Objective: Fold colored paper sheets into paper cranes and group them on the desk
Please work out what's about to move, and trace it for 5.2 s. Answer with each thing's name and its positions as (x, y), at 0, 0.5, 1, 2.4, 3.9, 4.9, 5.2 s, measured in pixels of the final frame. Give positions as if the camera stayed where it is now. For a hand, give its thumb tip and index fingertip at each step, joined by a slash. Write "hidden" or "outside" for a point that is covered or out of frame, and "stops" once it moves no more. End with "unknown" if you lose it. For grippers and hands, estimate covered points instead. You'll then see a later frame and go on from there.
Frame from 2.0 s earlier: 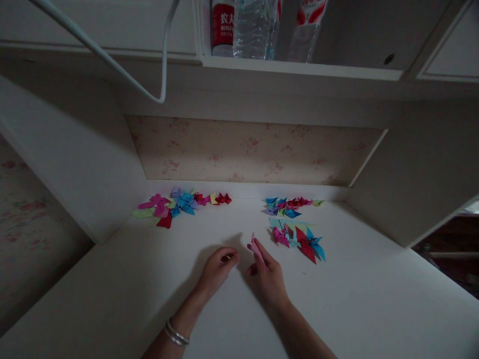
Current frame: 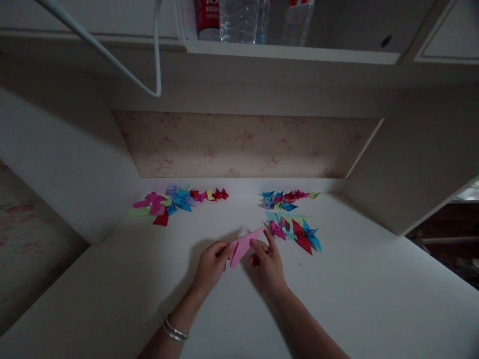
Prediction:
pink folded paper: (242, 246) (245, 246) (246, 226) (306, 216) stops
left hand: (232, 245)/(233, 252) (235, 250)/(236, 255) (238, 232)/(236, 232) (295, 212)/(296, 212) (219, 250)/(222, 254) (218, 253)/(221, 256) (219, 249)/(219, 258)
right hand: (255, 240)/(262, 230) (255, 239)/(253, 243) (258, 237)/(251, 243) (242, 254)/(236, 257) (235, 256)/(233, 263) unknown

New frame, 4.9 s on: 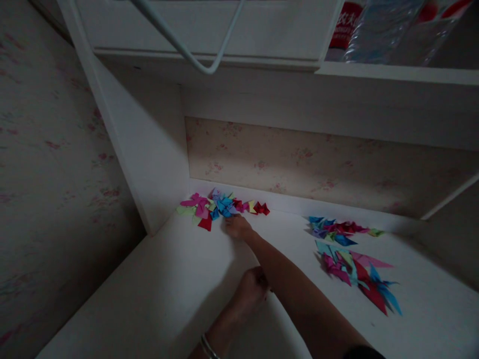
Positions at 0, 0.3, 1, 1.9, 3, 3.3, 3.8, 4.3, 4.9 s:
blue paper crane: (225, 207) (225, 207) (248, 222) (276, 270) (289, 266) (282, 270) (276, 268) (277, 277) (280, 273)
left hand: (273, 280)/(275, 284) (273, 275)/(271, 285) (260, 261)/(258, 259) (276, 271)/(271, 266) (286, 285)/(282, 272) (289, 286)/(278, 265) (280, 272)/(280, 275) (277, 273)/(278, 282) (279, 274)/(276, 270)

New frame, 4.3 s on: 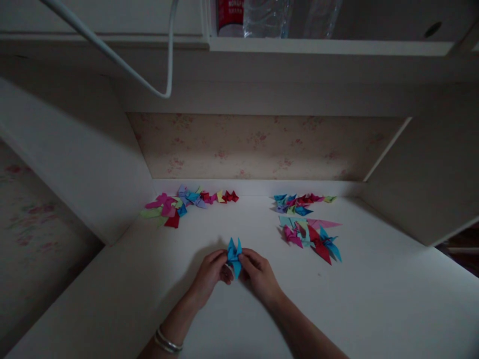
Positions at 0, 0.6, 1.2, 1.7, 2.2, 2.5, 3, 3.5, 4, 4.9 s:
blue paper crane: (234, 256) (239, 252) (239, 253) (239, 253) (238, 253) (239, 253) (253, 254) (370, 238) (345, 241) (339, 242)
left hand: (231, 253)/(235, 260) (234, 253)/(237, 251) (234, 254)/(237, 252) (234, 254)/(237, 252) (234, 254)/(237, 252) (234, 254)/(237, 252) (232, 254)/(236, 251) (236, 260)/(238, 260) (237, 260)/(238, 261) (236, 261)/(239, 264)
right hand: (242, 255)/(236, 253) (244, 252)/(239, 256) (244, 252)/(239, 255) (244, 251)/(237, 255) (244, 252)/(237, 256) (243, 251)/(237, 256) (259, 253)/(254, 258) (377, 245)/(372, 245) (352, 244)/(348, 243) (378, 253)/(369, 245)

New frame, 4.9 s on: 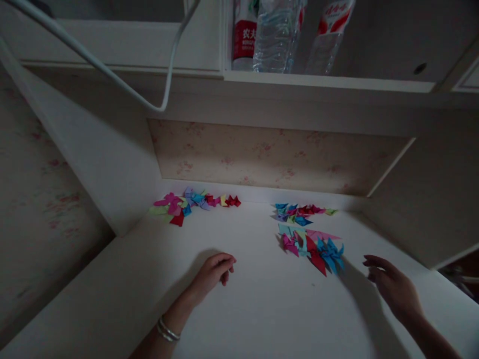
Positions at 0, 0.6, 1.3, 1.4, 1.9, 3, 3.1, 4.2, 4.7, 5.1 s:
small blue paper crane: (198, 198) (198, 198) (204, 195) (204, 195) (232, 238) (245, 253) stops
left hand: (233, 261)/(236, 264) (213, 221)/(215, 221) (204, 198)/(202, 197) (205, 198)/(203, 197) (227, 236)/(227, 231) (239, 253)/(239, 256) (239, 253)/(238, 255) (238, 252)/(238, 259) (238, 252)/(238, 257) (238, 252)/(237, 256)
right hand: (372, 268)/(364, 260) (252, 274)/(243, 265) (252, 270)/(244, 260) (252, 270)/(244, 261) (251, 267)/(246, 264) (254, 254)/(252, 248) (253, 254)/(250, 250) (254, 252)/(251, 256) stops

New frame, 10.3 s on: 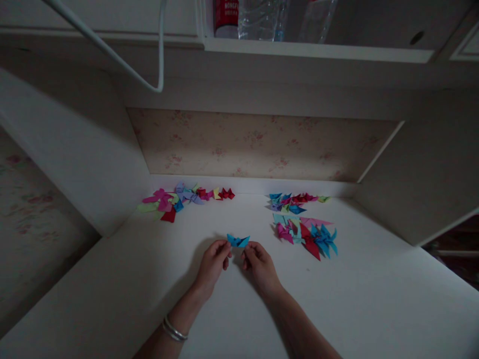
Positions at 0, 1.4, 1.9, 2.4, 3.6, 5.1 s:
small blue paper crane: (238, 241) (238, 241) (238, 241) (238, 241) (255, 242) (310, 201)
left hand: (232, 243)/(232, 248) (231, 243)/(232, 249) (231, 243)/(232, 249) (232, 244)/(233, 249) (247, 236)/(243, 242) (306, 197)/(304, 198)
right hand: (247, 245)/(244, 249) (246, 245)/(244, 249) (246, 245)/(244, 249) (246, 245)/(244, 249) (265, 243)/(261, 249) (253, 257)/(247, 260)

